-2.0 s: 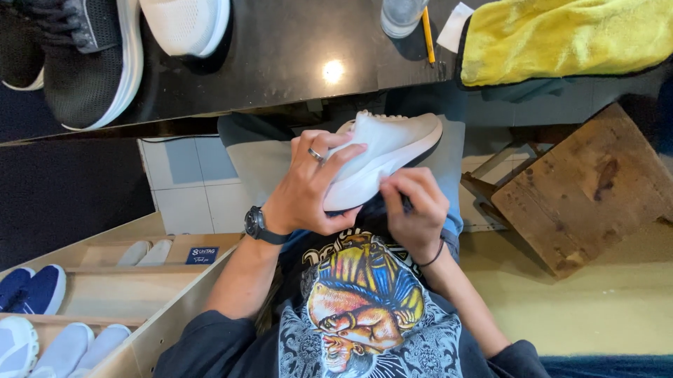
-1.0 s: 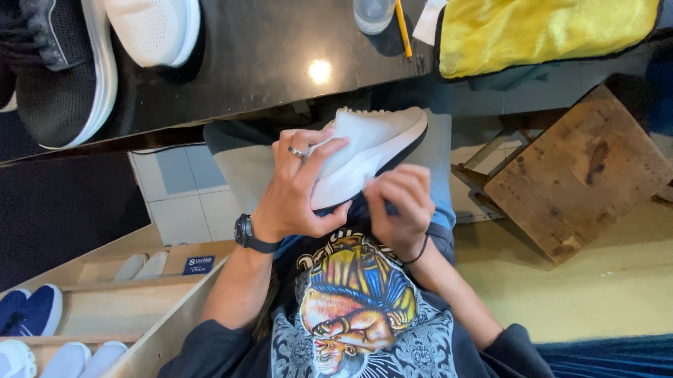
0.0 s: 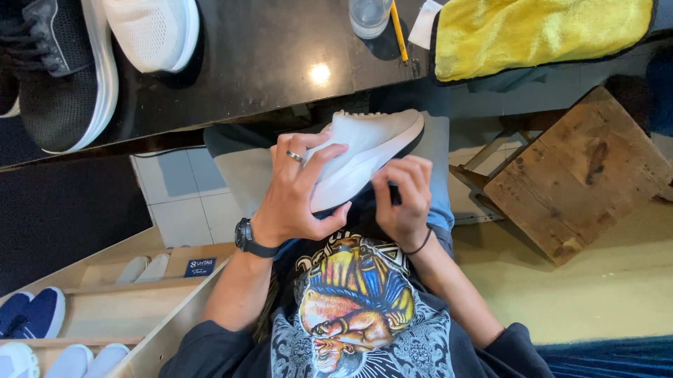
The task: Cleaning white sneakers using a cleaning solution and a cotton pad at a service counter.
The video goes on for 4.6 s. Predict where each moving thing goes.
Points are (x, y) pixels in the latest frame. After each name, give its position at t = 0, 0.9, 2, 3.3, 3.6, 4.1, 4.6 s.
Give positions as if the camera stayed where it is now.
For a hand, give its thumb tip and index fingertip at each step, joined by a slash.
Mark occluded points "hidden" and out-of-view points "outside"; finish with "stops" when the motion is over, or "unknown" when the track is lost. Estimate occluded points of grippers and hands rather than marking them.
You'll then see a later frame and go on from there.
small white cotton pad: (375, 174) (362, 189) hidden hidden hidden hidden hidden
left hand: (349, 207)/(347, 150) (353, 211)/(355, 151) (354, 212)/(357, 154) (356, 216)/(358, 155) (358, 212)/(355, 151) (368, 209)/(360, 150) (371, 212)/(365, 150)
right hand: (376, 174)/(378, 176) (364, 188)/(365, 189) (370, 180)/(372, 186) (367, 188)/(369, 187) (364, 182)/(369, 186) (360, 188)/(366, 188) (357, 194)/(361, 196)

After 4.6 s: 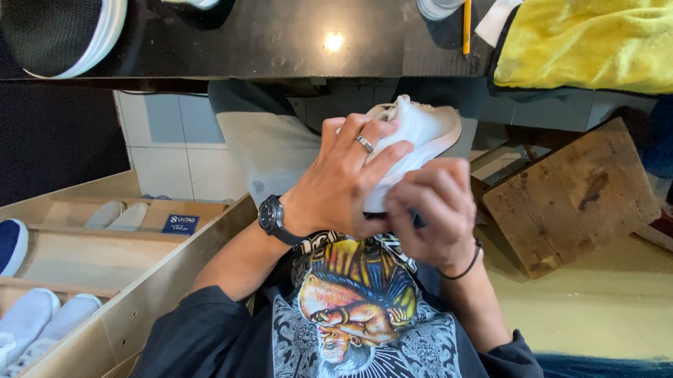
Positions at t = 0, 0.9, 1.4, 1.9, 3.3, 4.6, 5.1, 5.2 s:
white mesh sneaker: (416, 139) (412, 146) (373, 145) (363, 157) (307, 12) (310, 16) (319, 6) (309, 5)
small white cotton pad: hidden (431, 173) (410, 174) (381, 191) (354, 89) hidden hidden hidden
left hand: (396, 213)/(407, 146) (388, 213)/(406, 154) (368, 218)/(357, 144) (336, 158)/(321, 170) (266, 79)/(244, 108) (293, 71)/(253, 106) (302, 70)/(265, 105) (298, 69)/(257, 106)
right hand: (391, 194)/(395, 196) (442, 171)/(439, 175) (423, 173)/(414, 170) (391, 189)/(385, 185) (358, 95)/(363, 88) (311, 86)/(319, 89) (288, 139)/(298, 153) (309, 110)/(315, 113)

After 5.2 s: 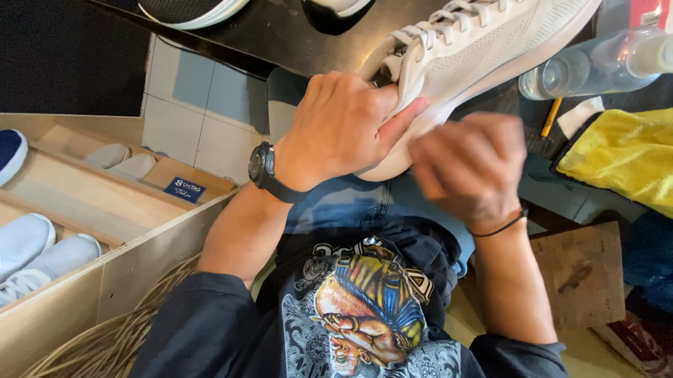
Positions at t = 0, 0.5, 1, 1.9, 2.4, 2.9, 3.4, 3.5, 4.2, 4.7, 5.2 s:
small white cotton pad: hidden (409, 142) hidden hidden hidden hidden hidden hidden (408, 158) (405, 162) (402, 166)
left hand: (421, 105)/(364, 122) (414, 102)/(353, 123) (411, 101)/(349, 123) (422, 99)/(354, 129) (426, 96)/(354, 125) (429, 107)/(361, 127) (430, 108)/(362, 124) (430, 107)/(365, 127) (435, 105)/(354, 123) (438, 105)/(363, 118) (438, 104)/(357, 123)
right hand: (416, 143)/(421, 147) (410, 141)/(414, 142) (440, 103)/(446, 117) (456, 104)/(454, 114) (417, 156)/(415, 157) (393, 176)/(397, 168) (403, 162)/(412, 160) (389, 181)/(390, 173) (410, 159)/(417, 159) (394, 165)/(404, 172) (403, 169)/(411, 165)

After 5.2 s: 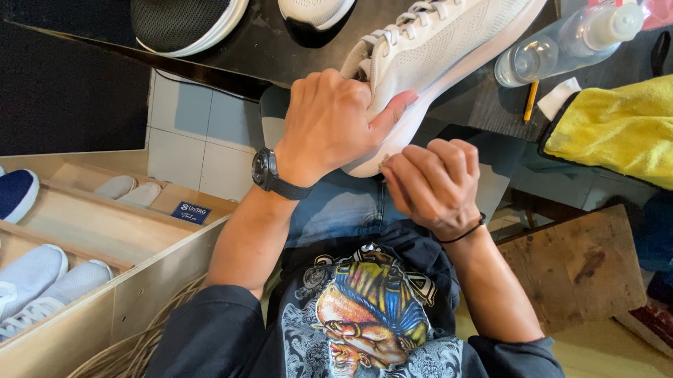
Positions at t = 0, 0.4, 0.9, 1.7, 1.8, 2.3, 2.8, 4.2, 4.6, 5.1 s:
small white cotton pad: (384, 162) hidden hidden (404, 144) (402, 144) (393, 146) hidden hidden hidden (395, 148)
right hand: (384, 164)/(393, 160) (394, 167)/(392, 164) (372, 167)/(374, 165) (406, 146)/(411, 144) (392, 179)/(381, 166) (395, 147)/(402, 141) (386, 163)/(381, 159) (383, 155)/(387, 160) (355, 182)/(354, 176) (395, 148)/(403, 154)

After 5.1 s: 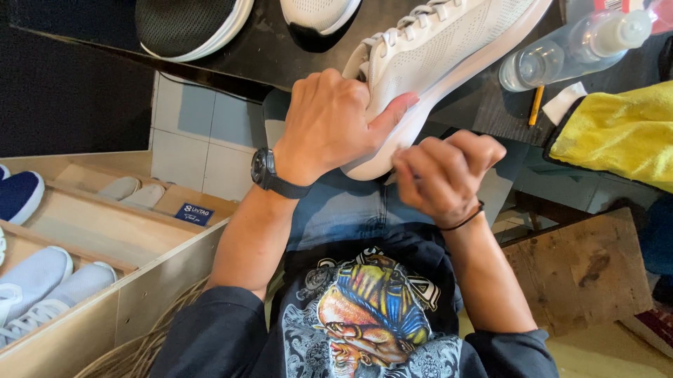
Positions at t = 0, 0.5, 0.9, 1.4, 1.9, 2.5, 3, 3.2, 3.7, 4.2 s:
small white cotton pad: (399, 151) (368, 175) (370, 174) (373, 172) (418, 120) (415, 123) (412, 126) (410, 127) (425, 110) (439, 87)
left hand: (412, 102)/(339, 121) (413, 102)/(340, 125) (410, 99)/(336, 124) (412, 101)/(338, 122) (406, 102)/(335, 121) (405, 101)/(332, 121) (403, 99)/(332, 118) (400, 97)/(327, 120) (394, 95)/(320, 118) (392, 98)/(338, 126)
right hand: (399, 152)/(407, 157) (368, 179)/(370, 180) (392, 160)/(399, 175) (375, 175)/(376, 177) (423, 126)/(422, 125) (408, 139)/(410, 148) (387, 162)/(388, 164) (417, 127)/(417, 134) (425, 112)/(426, 119) (443, 82)/(440, 89)

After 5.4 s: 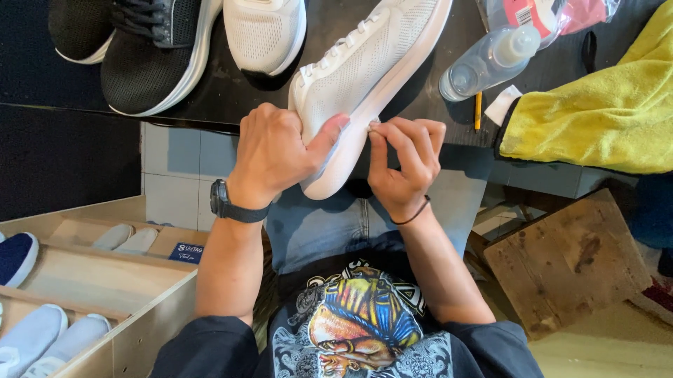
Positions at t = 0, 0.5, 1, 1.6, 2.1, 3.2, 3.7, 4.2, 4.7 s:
white mesh sneaker: (356, 84) (357, 85) (358, 86) (361, 86) (363, 86) (365, 88) (363, 85) (354, 84) (369, 21)
small white cotton pad: (373, 124) (391, 100) (396, 98) (380, 104) hidden hidden (341, 173) (403, 157) (406, 147)
left hand: (338, 122)/(304, 143) (341, 126)/(303, 147) (343, 127)/(303, 148) (346, 123)/(303, 148) (355, 123)/(296, 150) (358, 123)/(302, 150) (355, 122)/(303, 144) (348, 103)/(297, 140) (381, 73)/(347, 94)
right hand: (376, 123)/(372, 126) (391, 101)/(389, 102) (395, 97)/(390, 106) (384, 102)/(383, 103) (350, 189)/(336, 186) (327, 195)/(325, 195) (344, 174)/(348, 176) (416, 156)/(409, 156) (407, 155)/(431, 140)

